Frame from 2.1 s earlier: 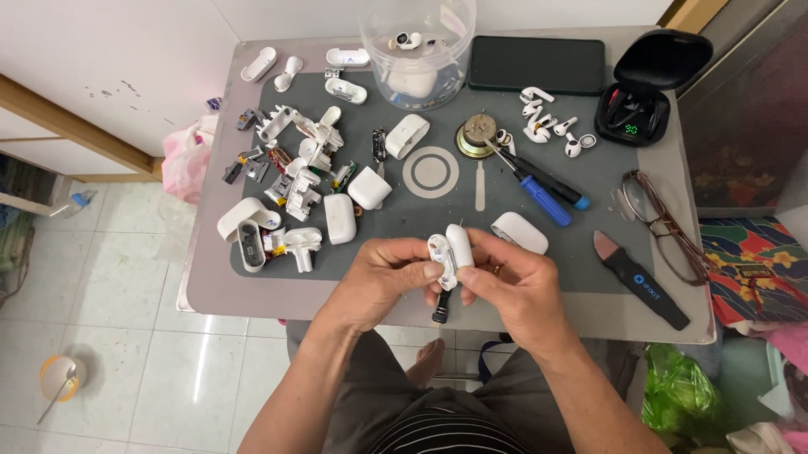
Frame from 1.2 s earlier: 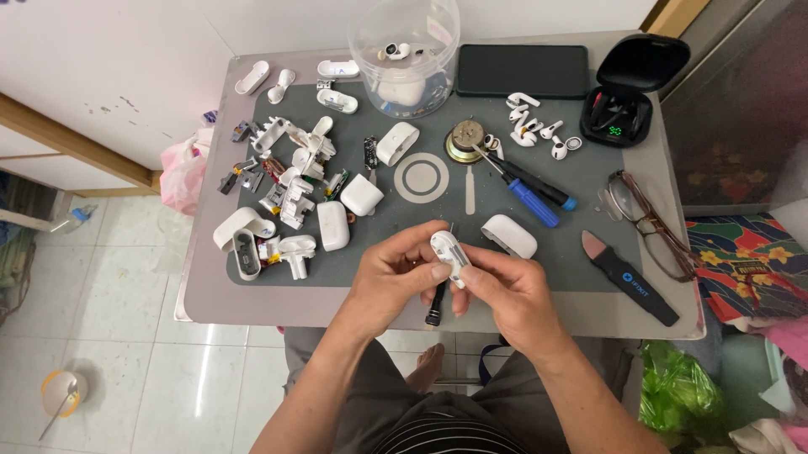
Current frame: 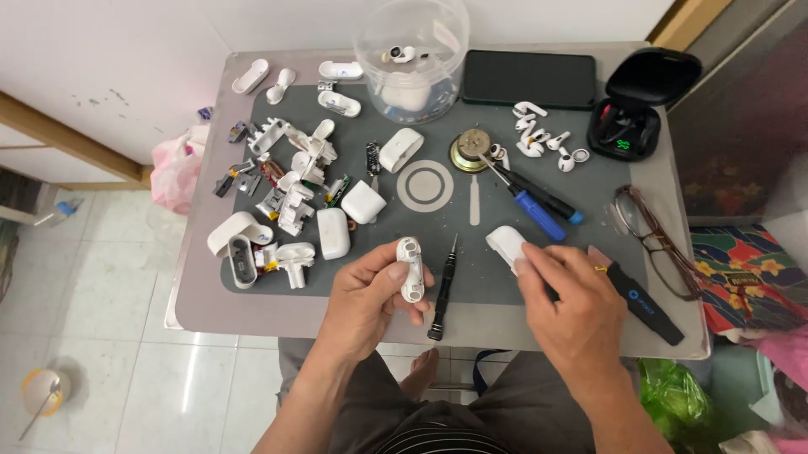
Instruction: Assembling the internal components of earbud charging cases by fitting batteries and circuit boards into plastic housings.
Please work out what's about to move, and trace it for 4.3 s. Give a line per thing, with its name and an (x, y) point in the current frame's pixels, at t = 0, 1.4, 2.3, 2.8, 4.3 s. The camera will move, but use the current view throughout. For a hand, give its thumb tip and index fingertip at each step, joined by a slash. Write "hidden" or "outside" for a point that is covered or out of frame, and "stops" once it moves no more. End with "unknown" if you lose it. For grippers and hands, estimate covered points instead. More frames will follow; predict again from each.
white earbud case lid with inner insert: (410, 269) (457, 261) (487, 257) (470, 258) (469, 264)
white earbud case outer shell: (509, 247) (495, 257) (497, 271) (498, 270) (489, 266)
left hand: (404, 267)/(423, 251) (464, 272)/(459, 236) (493, 276)/(495, 235) (481, 275)/(461, 226) (467, 271)/(462, 231)
right hand: (525, 261)/(529, 246) (515, 253)/(480, 242) (523, 252)/(491, 243) (517, 274)/(487, 235) (495, 282)/(494, 230)

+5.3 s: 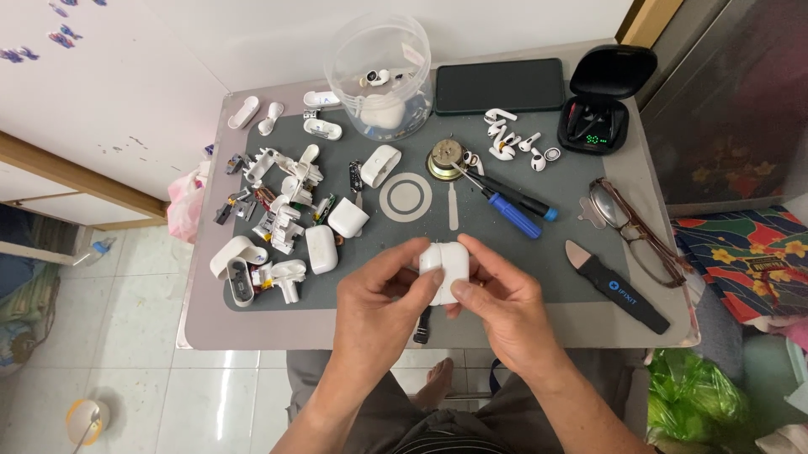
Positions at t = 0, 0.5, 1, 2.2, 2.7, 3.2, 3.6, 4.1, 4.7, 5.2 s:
white earbud case lid with inner insert: (432, 269) (440, 274) (449, 270) (441, 264) (448, 265) (457, 265) (449, 265) (466, 287) (465, 267) (462, 263)
white earbud case outer shell: (454, 271) (457, 273) (469, 285) (461, 268) (468, 271) (477, 270) (458, 279) (481, 296) (470, 282) (463, 276)
left hand: (438, 275)/(430, 244) (436, 288)/(435, 246) (463, 299)/(466, 264) (435, 275)/(438, 237) (442, 276)/(446, 241) (450, 277)/(453, 242) (459, 302)/(457, 242) (459, 299)/(471, 269) (462, 298)/(464, 259) (464, 290)/(467, 249)
right hand: (458, 289)/(461, 240) (469, 282)/(456, 241) (483, 271)/(449, 257) (471, 273)/(449, 273) (478, 274)/(456, 273) (486, 273)/(464, 274) (462, 294)/(453, 282) (491, 285)/(484, 247) (487, 307)/(481, 245) (462, 287)/(463, 245)

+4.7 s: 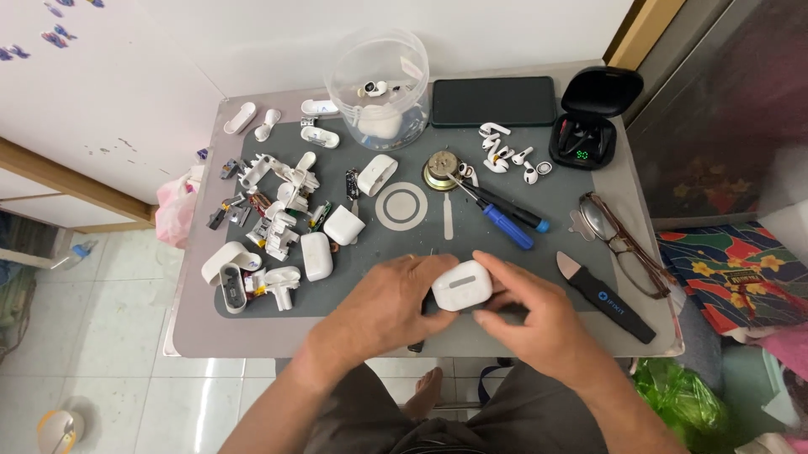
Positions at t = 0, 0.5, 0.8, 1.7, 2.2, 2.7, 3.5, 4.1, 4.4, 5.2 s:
white earbud case lid with inner insert: (460, 276) (457, 273) (449, 263) (450, 255) (413, 249) (451, 301) (408, 257) (452, 288) (441, 273) (431, 294)
white earbud case outer shell: (465, 291) (458, 286) (462, 266) (467, 277) (422, 258) (460, 316) (416, 266) (455, 297) (445, 289) (434, 303)
slim black precision screwdriver: (422, 315) (422, 315) (422, 315) (422, 315) (422, 315) (421, 285) (358, 248) stops
left hand: (457, 308)/(459, 269) (459, 299)/(462, 259) (466, 293)/(456, 240) (431, 258)/(440, 238) (416, 256)/(408, 235) (444, 307)/(450, 285) (402, 262)/(401, 252) (434, 293)/(438, 279) (416, 273)/(426, 262) (411, 279)/(414, 258)
right hand: (480, 316)/(475, 255) (455, 296)/(457, 254) (454, 284)/(460, 238) (467, 292)/(448, 285) (444, 384)/(449, 391) unknown

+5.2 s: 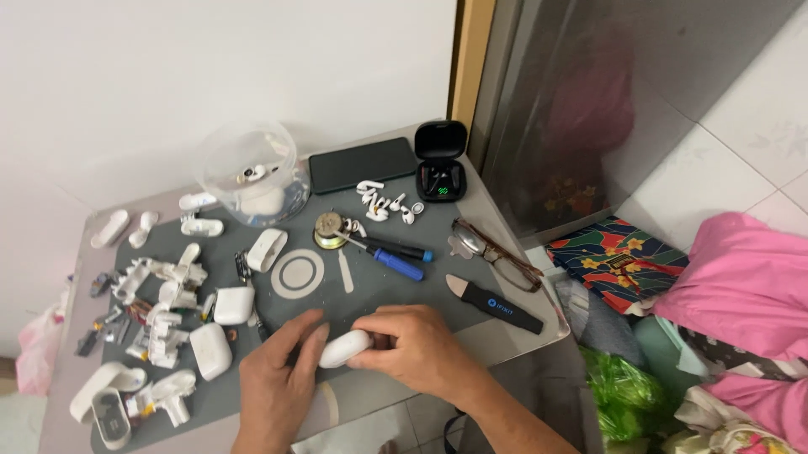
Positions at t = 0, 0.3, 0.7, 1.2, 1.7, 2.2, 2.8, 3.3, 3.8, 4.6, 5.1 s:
white earbud case outer shell: (347, 353) (346, 340) (345, 342) (345, 344) (345, 346) (365, 345) (338, 366) (336, 358) stops
left hand: (321, 337)/(320, 316) (310, 314)/(309, 303) (430, 143)/(429, 116) (450, 140)/(452, 125) (453, 167)/(458, 151) (351, 347)/(351, 314) (313, 359)/(319, 345) (309, 365)/(314, 345) (307, 353)/(307, 330) (326, 371)/(311, 318) (329, 376)/(313, 314)
right hand: (353, 361)/(368, 348) (354, 346)/(375, 335) (371, 331)/(390, 335) (339, 355)/(355, 357) (343, 362)/(369, 355) (364, 352)/(380, 345) (349, 378)/(354, 366) (350, 364)/(348, 349) (347, 366)/(342, 345) (353, 355)/(334, 313) (354, 334)/(343, 319)

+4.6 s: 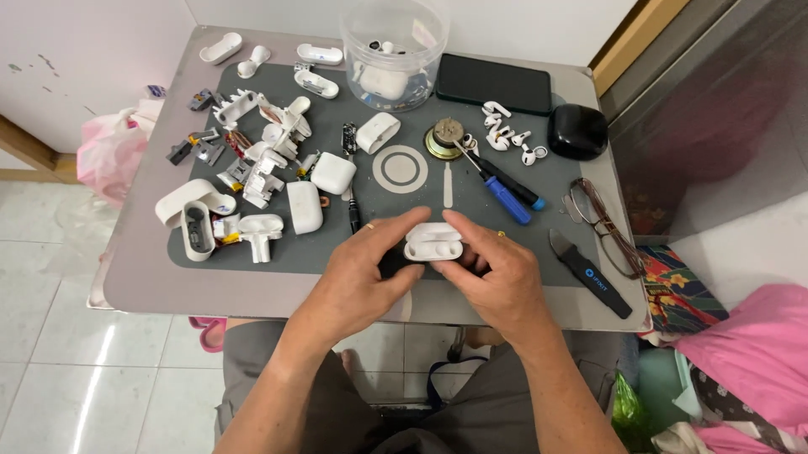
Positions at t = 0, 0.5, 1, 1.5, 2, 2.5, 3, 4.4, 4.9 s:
white earbud case lid with inner insert: (433, 235) (434, 241) (424, 251) (436, 247) (438, 243) (430, 234) (430, 232) (439, 243) (410, 222)
white earbud case outer shell: (433, 251) (432, 257) (424, 259) (434, 264) (433, 260) (428, 251) (429, 248) (437, 258) (425, 224)
left hand: (416, 266)/(426, 209) (409, 273)/(422, 207) (410, 274)/(424, 208) (415, 278)/(427, 214) (419, 276)/(423, 213) (419, 270)/(415, 206) (422, 267)/(412, 203) (422, 266)/(427, 224) (422, 247)/(405, 234)
right hand: (438, 263)/(445, 214) (455, 243)/(448, 224) (440, 254)/(435, 239) (455, 247)/(451, 229) (442, 264)/(445, 221) (438, 260)/(427, 256) (441, 256)/(429, 253) (464, 245)/(459, 224) (436, 214)/(422, 183)

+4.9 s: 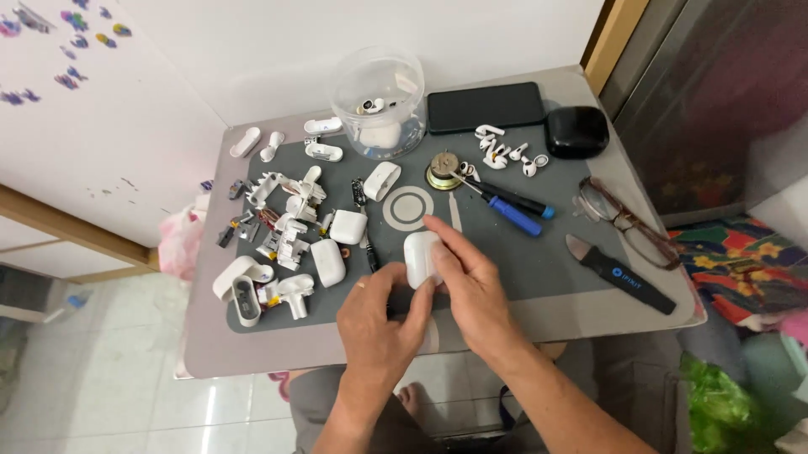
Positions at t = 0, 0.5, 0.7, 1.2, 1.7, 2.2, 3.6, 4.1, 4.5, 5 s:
white earbud case lid with inner insert: (414, 260) (438, 265) (437, 267) (431, 275) (433, 275) (440, 275) (437, 297) (442, 296) (431, 291) (426, 295)
white earbud case outer shell: (428, 259) (459, 260) (456, 263) (446, 267) (449, 271) (457, 271) (453, 277) (455, 279) (450, 279) (443, 278)
left hand: (428, 281)/(410, 272) (445, 287)/(424, 242) (451, 293)/(422, 240) (453, 298)/(426, 240) (453, 301)/(429, 246) (455, 302)/(432, 247) (451, 318)/(435, 267) (461, 321)/(443, 260) (445, 310)/(423, 260) (437, 311)/(420, 263)
right hand: (436, 248)/(422, 221) (474, 238)/(450, 218) (469, 237)/(445, 222) (461, 254)/(431, 231) (458, 258)/(433, 234) (462, 242)/(437, 236) (448, 277)/(429, 256) (451, 265)/(430, 262) (481, 253)/(431, 244) (452, 284)/(433, 256)

